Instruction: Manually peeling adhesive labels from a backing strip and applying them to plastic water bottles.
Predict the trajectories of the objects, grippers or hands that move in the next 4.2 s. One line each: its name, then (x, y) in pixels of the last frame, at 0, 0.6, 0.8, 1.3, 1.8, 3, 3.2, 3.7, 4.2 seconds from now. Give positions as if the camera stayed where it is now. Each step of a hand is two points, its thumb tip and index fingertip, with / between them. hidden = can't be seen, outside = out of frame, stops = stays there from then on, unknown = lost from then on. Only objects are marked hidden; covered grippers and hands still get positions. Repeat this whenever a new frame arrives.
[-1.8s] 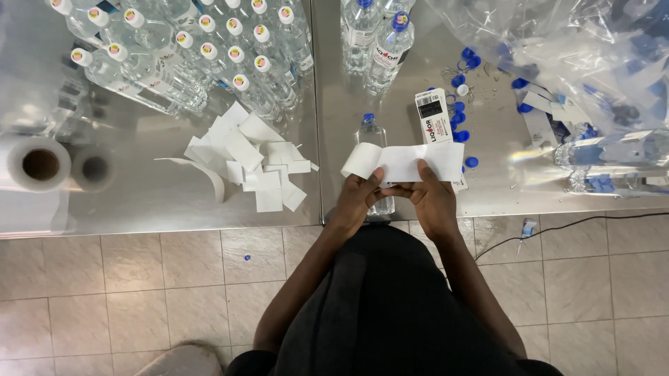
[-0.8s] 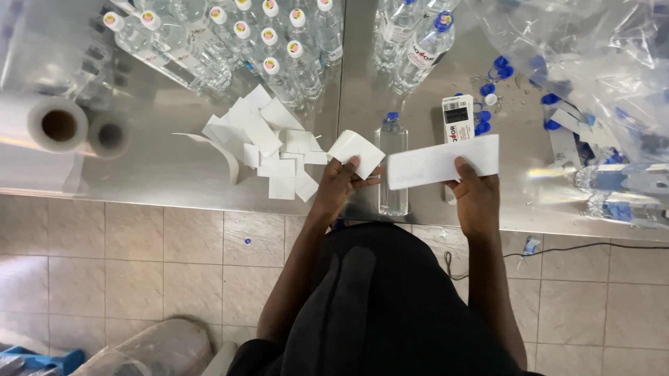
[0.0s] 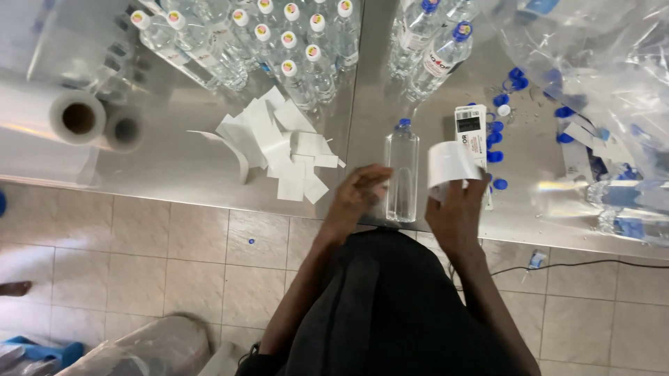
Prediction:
clear water bottle with blue cap: (401, 172) (401, 172) (401, 172) (401, 172) (401, 172) (401, 172) (401, 172) (403, 169) (396, 148)
printed LIQUOR label: (454, 164) (405, 169) (419, 181) (431, 165) (414, 164) (409, 146) (408, 146) (402, 148) (394, 142)
left hand: (384, 195)/(381, 165) (392, 164)/(392, 145) (417, 167)/(417, 169) (398, 168)/(404, 161) (398, 160)/(389, 157) (399, 142)/(384, 145) (398, 143)/(383, 145) (393, 143)/(384, 148) (366, 126)/(384, 121)
right hand: (440, 189)/(455, 162) (418, 205)/(445, 164) (451, 189)/(451, 166) (458, 159)/(457, 158) (440, 163)/(432, 174) (433, 142)/(435, 149) (430, 144)/(431, 154) (420, 150)/(419, 162) (417, 173)/(432, 145)

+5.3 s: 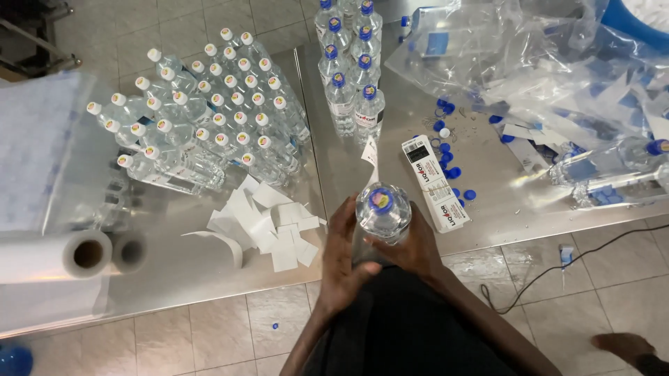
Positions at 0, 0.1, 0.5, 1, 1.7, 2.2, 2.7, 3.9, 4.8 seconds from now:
clear water bottle with blue cap: (384, 216) (375, 222) (360, 283) (369, 313) (382, 201) (365, 141) (387, 110) (342, 106) (342, 106)
printed LIQUOR label: (371, 167) (366, 181) (382, 260) (392, 282) (372, 187) (364, 153) (385, 122) (344, 111) (344, 111)
clear water bottle with blue cap: hidden hidden hidden hidden hidden hidden hidden (610, 157) (381, 214)
left hand: (374, 269)/(354, 199) (388, 258)/(345, 201) (366, 333)/(363, 259) (355, 336)/(391, 286) (368, 240)/(353, 195) (359, 224)/(348, 201) (348, 242)/(341, 224) (403, 230)/(400, 216) (381, 223)/(365, 208)
right hand: (368, 241)/(391, 202) (375, 244)/(394, 202) (373, 275)/(376, 229) (379, 299)/(366, 255) (371, 220)/(387, 187) (352, 157)/(392, 128) (368, 122)/(401, 100) (586, 149)/(643, 145) (357, 184)/(368, 169)

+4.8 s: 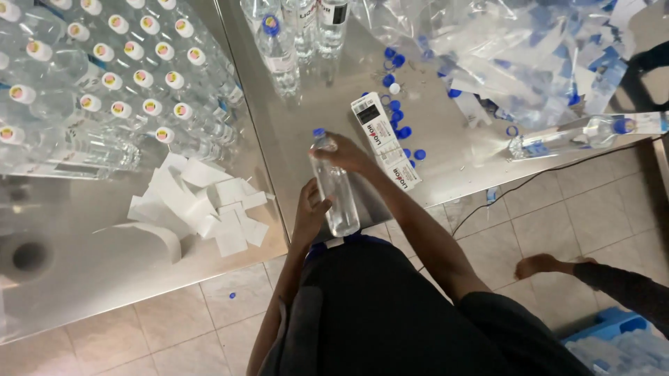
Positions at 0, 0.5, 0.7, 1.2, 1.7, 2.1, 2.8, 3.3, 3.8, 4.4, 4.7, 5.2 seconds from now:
printed LIQUOR label: hidden (383, 134) (383, 134) (389, 140) (393, 136) (433, 177) (441, 187) (424, 192) (422, 175) (430, 206) (527, 154) hidden
left hand: (336, 197)/(317, 178) (342, 195)/(312, 176) (350, 197)/(317, 174) (397, 194)/(398, 184) (412, 194)/(408, 171) (407, 198)/(404, 173) (399, 203)/(408, 184) (404, 191)/(399, 161) (379, 154)/(374, 143) (401, 175)/(395, 166) (414, 186)/(409, 174) (398, 179)/(389, 164)
right hand: (306, 154)/(317, 135) (372, 161)/(368, 143) (405, 194)/(395, 175) (402, 174)/(406, 167) (411, 178)/(405, 179) (452, 207)/(439, 208) (495, 200)/(480, 201) (491, 208)/(487, 208) (479, 204)/(484, 199) (440, 214)/(438, 209) (529, 172)/(529, 165) (668, 55)/outside

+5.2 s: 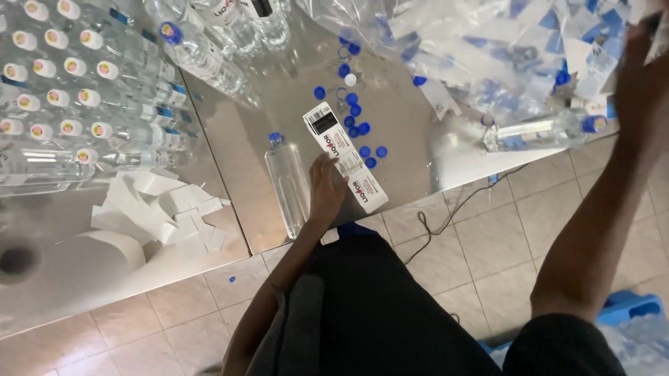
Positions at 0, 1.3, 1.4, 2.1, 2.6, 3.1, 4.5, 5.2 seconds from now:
printed LIQUOR label: (346, 157) (338, 148) (337, 150) (335, 143) (321, 122) (268, 131) (243, 267) (246, 279)
left hand: (347, 177)/(338, 160) (332, 130)/(298, 102) (333, 131)/(296, 101) (340, 138)/(326, 123) (321, 112)/(308, 105) (279, 130)/(264, 125) (249, 268)/(247, 236) (252, 267)/(245, 247)
right hand: (635, 29)/(651, 28) (351, 176)/(349, 162) (352, 177)/(347, 162) (347, 174)/(355, 172) (366, 198)/(352, 185) (357, 200)/(349, 184) (261, 255)/(264, 247) (259, 266)/(258, 255)

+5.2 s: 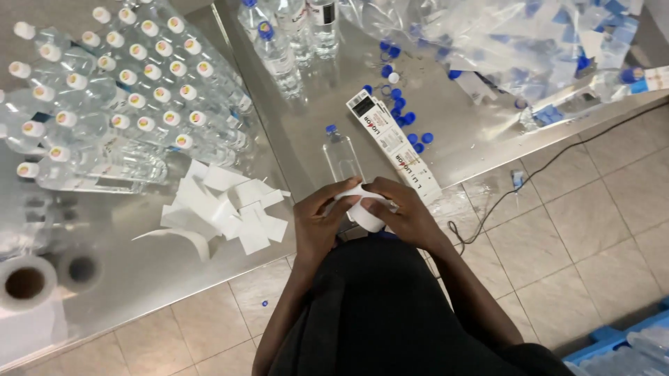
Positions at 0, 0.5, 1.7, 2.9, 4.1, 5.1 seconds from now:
printed LIQUOR label: (362, 203) (351, 174) (370, 151) (311, 211) (253, 261) (285, 210)
small white backing paper scrap: hidden hidden hidden (312, 187) (246, 204) hidden
left hand: (362, 198)/(356, 179) (331, 174)/(344, 164) (360, 165)/(341, 135) (307, 218)/(297, 202) (249, 262)/(235, 245) (284, 231)/(269, 222)
right hand: (364, 201)/(359, 195) (368, 200)/(367, 187) (405, 170)/(399, 146) (320, 159)/(313, 164) (248, 204)/(249, 200) (291, 219)/(291, 216)

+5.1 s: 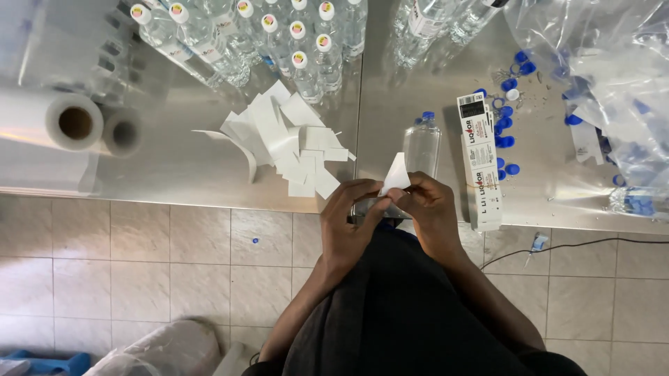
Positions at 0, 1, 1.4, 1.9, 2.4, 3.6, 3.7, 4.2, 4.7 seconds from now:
printed LIQUOR label: (395, 180) (456, 154) (484, 148) (470, 155) (475, 169) (464, 166) (464, 166) (488, 159) (435, 146)
white backing paper: (395, 172) (422, 155) (419, 146) (426, 144) (414, 147) (407, 151) (404, 145) (336, 135) (304, 94)
left hand: (390, 200)/(380, 184) (388, 164)/(395, 166) (372, 152)/(383, 152) (432, 175)/(432, 149) (400, 158)/(412, 148) (407, 162)/(416, 154) (406, 161)/(414, 154) (334, 139)/(335, 128) (441, 174)/(429, 144)
right hand: (390, 190)/(390, 186) (532, 163)/(453, 141) (475, 153)/(468, 142) (461, 173)/(450, 165) (510, 168)/(482, 162) (484, 159)/(465, 158) (485, 161)/(464, 157) (485, 159)/(493, 134) (469, 164)/(454, 146)

